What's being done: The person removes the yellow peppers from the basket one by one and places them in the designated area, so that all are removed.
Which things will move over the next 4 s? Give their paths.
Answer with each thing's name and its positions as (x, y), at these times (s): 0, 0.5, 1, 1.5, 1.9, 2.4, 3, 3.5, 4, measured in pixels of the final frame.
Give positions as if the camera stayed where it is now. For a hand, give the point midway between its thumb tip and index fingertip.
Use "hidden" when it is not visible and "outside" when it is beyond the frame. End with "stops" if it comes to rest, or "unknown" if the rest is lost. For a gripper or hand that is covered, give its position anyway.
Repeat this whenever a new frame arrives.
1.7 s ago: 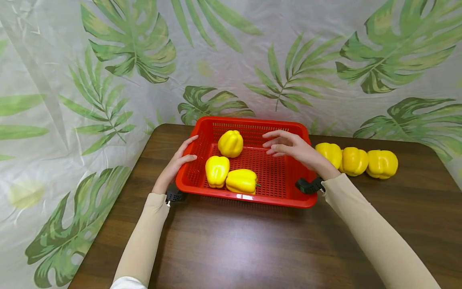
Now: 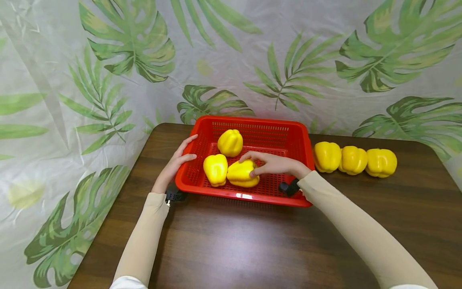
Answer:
yellow bell pepper: (243, 173) (245, 166) (245, 162) (244, 161) (247, 159) (251, 153) (261, 150) (274, 147) (293, 144)
right hand: (247, 169) (252, 160) (253, 154) (248, 153) (250, 152) (255, 145) (265, 141) (279, 137) (299, 133)

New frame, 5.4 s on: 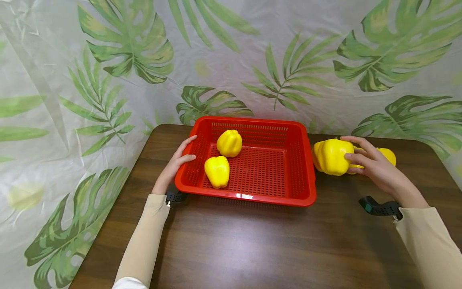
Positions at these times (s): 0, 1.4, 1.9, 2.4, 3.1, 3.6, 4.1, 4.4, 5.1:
yellow bell pepper: (336, 157) (334, 186) stops
right hand: (344, 147) (342, 177) (342, 176) (348, 171) (343, 154) (319, 146) (288, 141) (270, 142) (246, 148)

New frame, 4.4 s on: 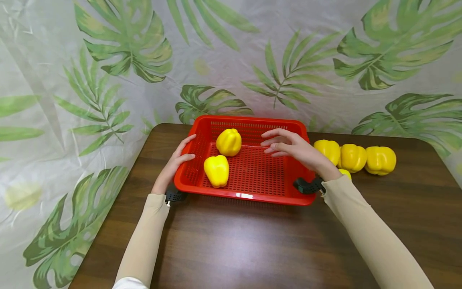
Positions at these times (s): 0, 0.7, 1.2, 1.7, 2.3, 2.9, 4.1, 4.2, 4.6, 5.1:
yellow bell pepper: (217, 171) (217, 171) (217, 171) (216, 171) (216, 172) (226, 165) (261, 149) (265, 148) (278, 146) (299, 143)
right hand: (270, 141) (245, 147) (231, 156) (222, 161) (221, 164) (229, 156) (266, 140) (271, 139) (284, 136) (307, 132)

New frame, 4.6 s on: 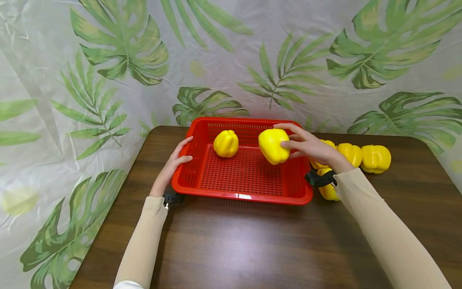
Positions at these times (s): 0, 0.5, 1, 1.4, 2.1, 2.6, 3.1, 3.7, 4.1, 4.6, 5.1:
yellow bell pepper: (274, 146) (295, 142) (318, 143) (334, 149) (358, 159) (366, 167) (364, 177) (361, 183) (360, 184) (360, 184) (362, 181)
right hand: (280, 136) (302, 132) (326, 134) (342, 139) (368, 149) (376, 157) (374, 167) (370, 175) (369, 177) (369, 177) (378, 165)

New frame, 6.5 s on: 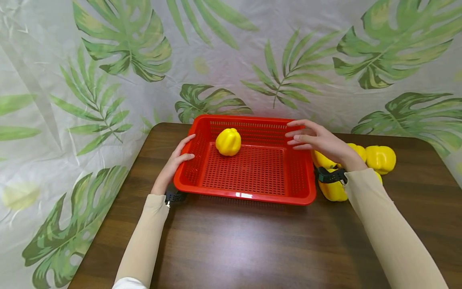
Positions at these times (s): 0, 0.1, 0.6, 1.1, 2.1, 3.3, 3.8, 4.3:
yellow bell pepper: (228, 141) (228, 141) (228, 141) (228, 141) (228, 142) (239, 149) (240, 151) (243, 145)
right hand: (294, 132) (287, 132) (263, 136) (250, 136) (231, 134) (241, 143) (241, 144) (245, 138)

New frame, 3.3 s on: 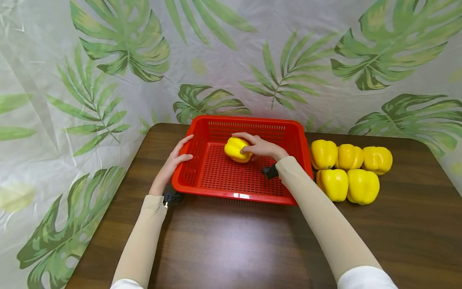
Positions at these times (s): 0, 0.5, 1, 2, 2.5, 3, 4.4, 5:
yellow bell pepper: (238, 149) (239, 151) (242, 146) (266, 138) (283, 137) (299, 137) (369, 159) (390, 167)
right hand: (240, 143) (240, 145) (244, 139) (272, 132) (289, 130) (307, 130) (377, 151) (402, 160)

